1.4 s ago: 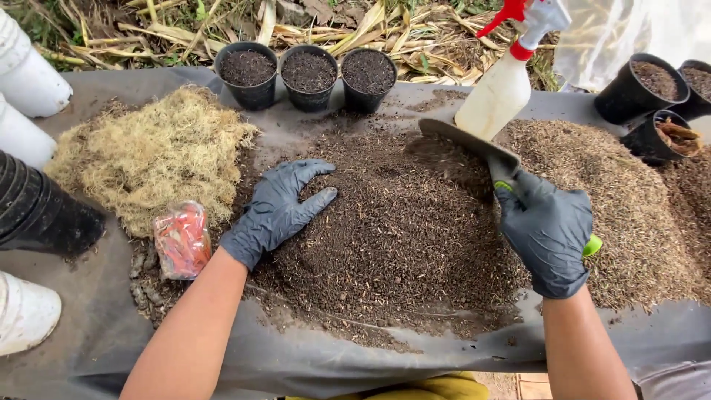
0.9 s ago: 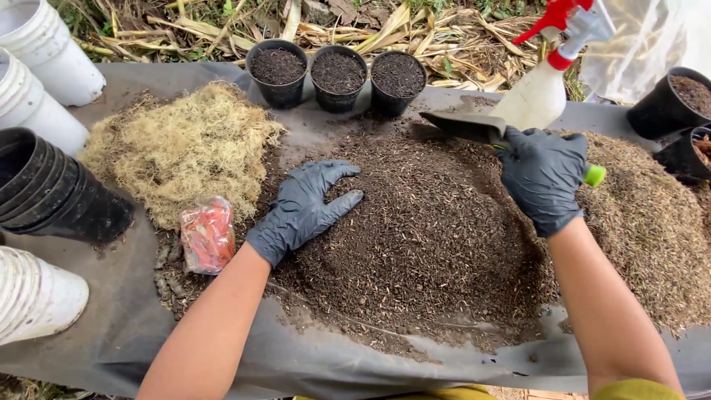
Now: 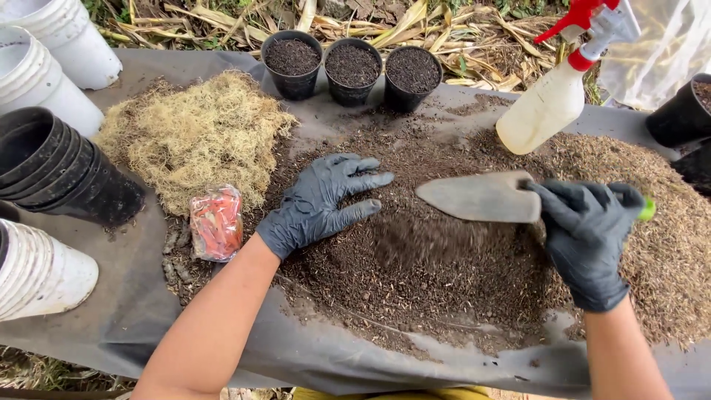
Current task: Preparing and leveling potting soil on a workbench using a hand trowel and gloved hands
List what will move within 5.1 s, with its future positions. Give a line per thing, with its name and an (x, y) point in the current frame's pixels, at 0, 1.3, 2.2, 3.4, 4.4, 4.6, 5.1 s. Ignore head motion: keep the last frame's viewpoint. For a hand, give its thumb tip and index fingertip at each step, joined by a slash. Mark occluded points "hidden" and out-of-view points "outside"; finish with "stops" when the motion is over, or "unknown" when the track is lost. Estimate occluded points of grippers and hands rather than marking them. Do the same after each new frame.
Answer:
hand trowel with green handle: (511, 199) (534, 192) (525, 194) (529, 192) (529, 190) stops
pile of dark potting soil: (413, 239) (434, 248) (444, 242) (430, 239) (437, 241) (439, 240) (431, 244)
left hand: (377, 206)/(392, 178) (373, 182)/(375, 154) (382, 246)/(352, 173) (384, 122)/(389, 111) (392, 230)/(400, 204) (369, 224)/(375, 208) (340, 205)/(384, 167)
right hand: (544, 192)/(527, 179) (545, 212)/(553, 194) (528, 207)/(537, 199) (532, 208)/(539, 193) (532, 212)/(544, 196) (541, 203)/(547, 206) (536, 206)/(545, 199)

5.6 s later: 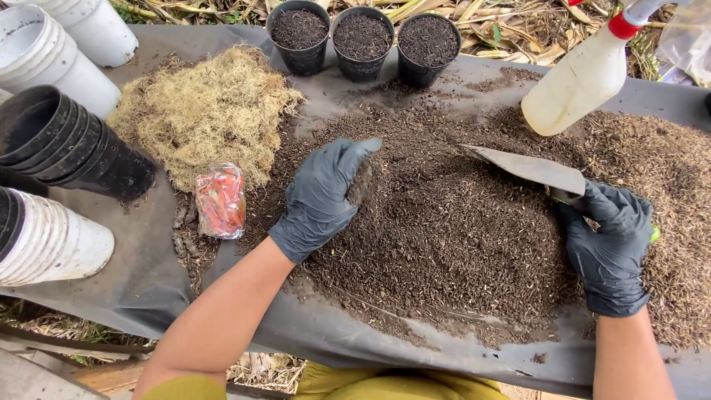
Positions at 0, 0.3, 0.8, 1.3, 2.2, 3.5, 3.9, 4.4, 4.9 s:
hand trowel with green handle: (555, 177) (568, 179) (501, 213) (515, 170) (449, 114) (543, 196) (510, 212) (452, 222) (461, 245)
pile of dark potting soil: (435, 228) (435, 228) (424, 222) (417, 229) (422, 223) (421, 226) (425, 230) (419, 230) (429, 219)
left hand: (351, 170)/(368, 138) (354, 152)/(358, 128) (337, 136)/(345, 109) (351, 146)/(341, 111) (348, 145)/(336, 111) (373, 171)/(375, 143) (363, 188)/(385, 154) (357, 168)/(383, 145) (346, 153)/(370, 141)
right hand: (559, 195)/(570, 186) (571, 198)/(587, 195) (529, 255)/(532, 208) (537, 197)/(556, 165) (460, 128)/(468, 128) (584, 196)/(565, 176) (546, 232)/(538, 212) (490, 249)/(483, 222) (494, 283)/(486, 253)

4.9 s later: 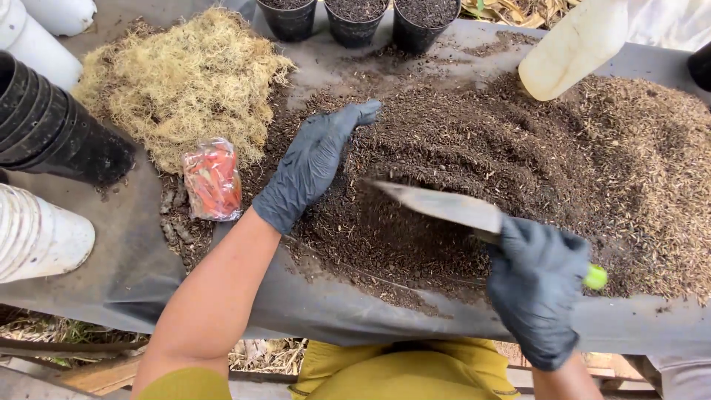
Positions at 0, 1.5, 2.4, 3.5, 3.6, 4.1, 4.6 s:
hand trowel with green handle: (467, 213) (426, 167) (512, 182) (461, 215) (504, 197) (393, 268) (552, 226)
pile of dark potting soil: (433, 189) (418, 199) (431, 196) (430, 187) stops
left hand: (351, 120)/(373, 107) (338, 103)/(366, 97) (345, 106)/(366, 108) (353, 113)/(369, 109) (353, 112)/(368, 109) (344, 110)/(365, 108) (344, 109)/(360, 99)
right hand: (500, 248)/(494, 219) (462, 200)/(447, 161) (546, 177)/(541, 158) (489, 238)/(495, 214) (506, 222)/(529, 242) (439, 291)/(422, 259) (556, 255)/(575, 251)

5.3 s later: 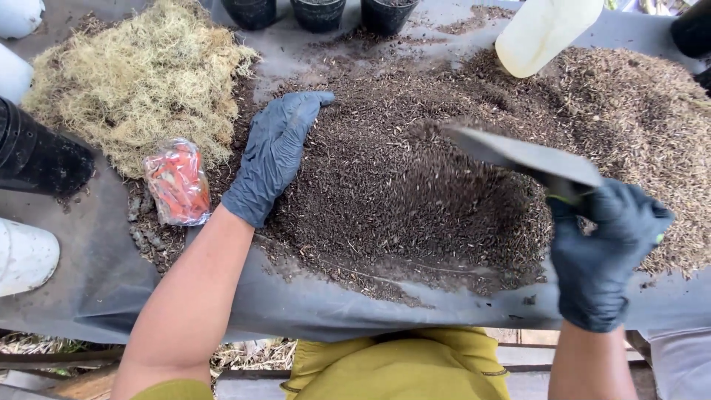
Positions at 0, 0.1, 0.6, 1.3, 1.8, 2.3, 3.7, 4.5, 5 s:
hand trowel with green handle: (553, 169) (590, 173) (546, 252) (629, 162) (593, 147) (548, 73) (480, 78) (590, 155) (597, 195)
pile of dark potting soil: (405, 183) (407, 184) (411, 181) (420, 179) (416, 177) (411, 178) (409, 177) (417, 185) (423, 185)
left hand: (314, 104)/(332, 95) (313, 105)/(332, 94) (320, 107)/(335, 96) (324, 107)/(336, 96) (324, 106)/(335, 95) (327, 109)/(335, 96) (326, 108)/(337, 98) (358, 148)/(352, 108) (355, 151)/(362, 117)
right hand: (548, 183)/(574, 185) (587, 190)/(607, 219) (560, 250)/(560, 237) (628, 185)/(643, 190) (582, 176)/(597, 162) (560, 88)/(567, 85) (490, 91)/(488, 93) (587, 168)/(617, 154) (593, 227)/(611, 229)

